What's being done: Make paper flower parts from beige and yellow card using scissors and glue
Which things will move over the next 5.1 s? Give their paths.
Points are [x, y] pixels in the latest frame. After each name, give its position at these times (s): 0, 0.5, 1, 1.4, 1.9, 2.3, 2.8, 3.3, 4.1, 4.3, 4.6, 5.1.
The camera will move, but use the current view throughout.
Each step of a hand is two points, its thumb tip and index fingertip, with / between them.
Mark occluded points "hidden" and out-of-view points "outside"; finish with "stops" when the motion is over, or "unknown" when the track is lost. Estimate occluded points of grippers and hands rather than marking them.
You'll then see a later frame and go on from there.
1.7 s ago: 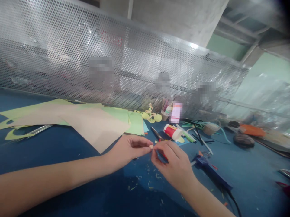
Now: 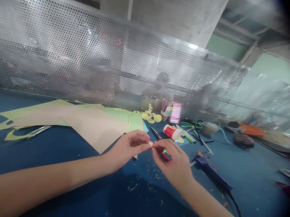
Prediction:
small folded beige paper piece: [151, 144] [152, 148] [150, 147] [149, 144] [149, 145] [150, 147] [150, 150] [147, 145] [148, 149] [149, 150] [150, 149] [147, 144]
left hand: [150, 146]/[150, 142] [151, 150]/[152, 147] [151, 148]/[151, 147] [149, 147]/[151, 146] [150, 148]/[151, 144] [150, 147]/[150, 144] [151, 151]/[151, 148] [150, 149]/[149, 140] [147, 151]/[149, 148] [148, 153]/[150, 149] [149, 152]/[149, 148] [148, 148]/[148, 145]
right hand: [156, 148]/[154, 148] [157, 150]/[153, 152] [156, 149]/[153, 151] [155, 148]/[152, 147] [156, 147]/[153, 147] [156, 149]/[153, 151] [155, 152]/[153, 154] [155, 149]/[151, 149] [154, 151]/[152, 152] [154, 153]/[153, 154] [156, 152]/[155, 154] [155, 149]/[151, 146]

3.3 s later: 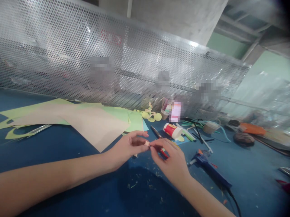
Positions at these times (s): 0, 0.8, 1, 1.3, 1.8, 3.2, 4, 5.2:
small folded beige paper piece: [147, 143] [148, 147] [149, 148] [150, 147] [147, 143] [147, 143] [160, 135] [181, 127]
left hand: [150, 147]/[149, 138] [147, 149]/[149, 146] [148, 151]/[150, 147] [149, 150]/[149, 146] [148, 146]/[147, 143] [148, 145]/[149, 142] [144, 153]/[147, 141] [148, 133]/[155, 136]
right hand: [154, 147]/[151, 147] [154, 149]/[152, 150] [154, 151]/[153, 152] [156, 151]/[154, 152] [154, 147]/[151, 145] [149, 148]/[149, 142] [160, 136]/[159, 135] [184, 124]/[183, 124]

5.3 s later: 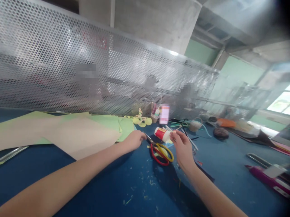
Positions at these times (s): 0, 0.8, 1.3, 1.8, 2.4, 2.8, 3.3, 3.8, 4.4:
red and yellow handled scissors: [157, 148] [157, 148] [163, 152] [163, 151] [163, 150] [157, 146] [152, 148] [149, 150] [141, 147]
left hand: [142, 139]/[146, 141] [153, 136]/[156, 134] [161, 158]/[163, 151] unknown
right hand: [174, 132]/[174, 132] [173, 133]/[172, 132] [169, 135]/[168, 133] [170, 134]/[169, 133] [180, 133]/[180, 133] [168, 137]/[167, 137] [164, 148]/[160, 145] [164, 145]/[159, 145] [161, 145]/[156, 144]

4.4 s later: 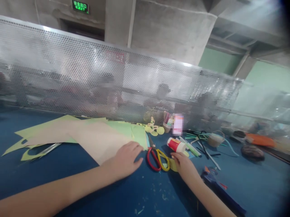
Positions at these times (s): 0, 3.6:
large beige card sheet: [103, 140] [160, 179]
left hand: [142, 159]/[143, 153] [148, 163]/[166, 177]
right hand: [175, 156]/[170, 154] [171, 154]/[172, 170]

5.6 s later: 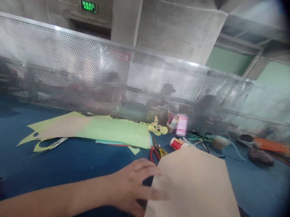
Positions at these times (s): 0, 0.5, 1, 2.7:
large beige card sheet: [193, 184] [179, 145] [138, 146] [135, 158]
left hand: outside/[171, 199] [136, 140]/[140, 139] [106, 120]/[104, 112] [130, 185]/[134, 162]

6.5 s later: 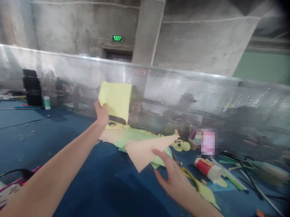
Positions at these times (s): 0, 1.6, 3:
red and yellow handled scissors: [184, 171] [184, 171] [193, 173]
large beige card sheet: [147, 151] [157, 141] [157, 141]
yellow card sheet with cut notch: hidden [171, 191] [155, 145]
right hand: [159, 170]/[153, 153] [189, 171]/[179, 161] [185, 168]/[188, 181]

